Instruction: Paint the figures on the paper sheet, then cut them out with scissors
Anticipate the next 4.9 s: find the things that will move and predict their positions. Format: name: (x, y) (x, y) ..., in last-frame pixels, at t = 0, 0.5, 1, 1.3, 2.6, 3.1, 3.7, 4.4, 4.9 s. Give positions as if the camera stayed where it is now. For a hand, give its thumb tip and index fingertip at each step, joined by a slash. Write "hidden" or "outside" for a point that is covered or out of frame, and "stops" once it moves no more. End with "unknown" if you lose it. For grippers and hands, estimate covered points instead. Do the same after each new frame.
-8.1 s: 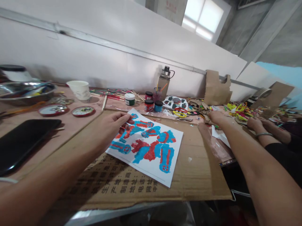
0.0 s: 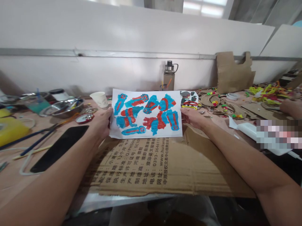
paper sheet with blue and red painted figures: (147, 114) (148, 113) (150, 113) (149, 113) (151, 114) (150, 109) (146, 104) (149, 104) (147, 102)
right hand: (177, 110)/(175, 114) (177, 108)/(179, 113) (178, 108)/(178, 111) (178, 108)/(179, 112) (179, 107)/(181, 111) (176, 97)/(182, 103) (171, 92)/(174, 95) (173, 89)/(176, 93) (173, 88)/(176, 92)

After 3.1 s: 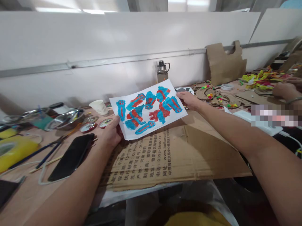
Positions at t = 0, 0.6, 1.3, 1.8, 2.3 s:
paper sheet with blue and red painted figures: (148, 110) (144, 105) (147, 105) (145, 103) (140, 102)
left hand: (120, 117)/(122, 114) (119, 117)/(123, 114) (114, 115)/(122, 112) (112, 114)/(123, 112) (106, 112)/(114, 109)
right hand: (171, 95)/(178, 99) (166, 91)/(170, 93) (167, 87)/(171, 91) (168, 86)/(171, 90) unknown

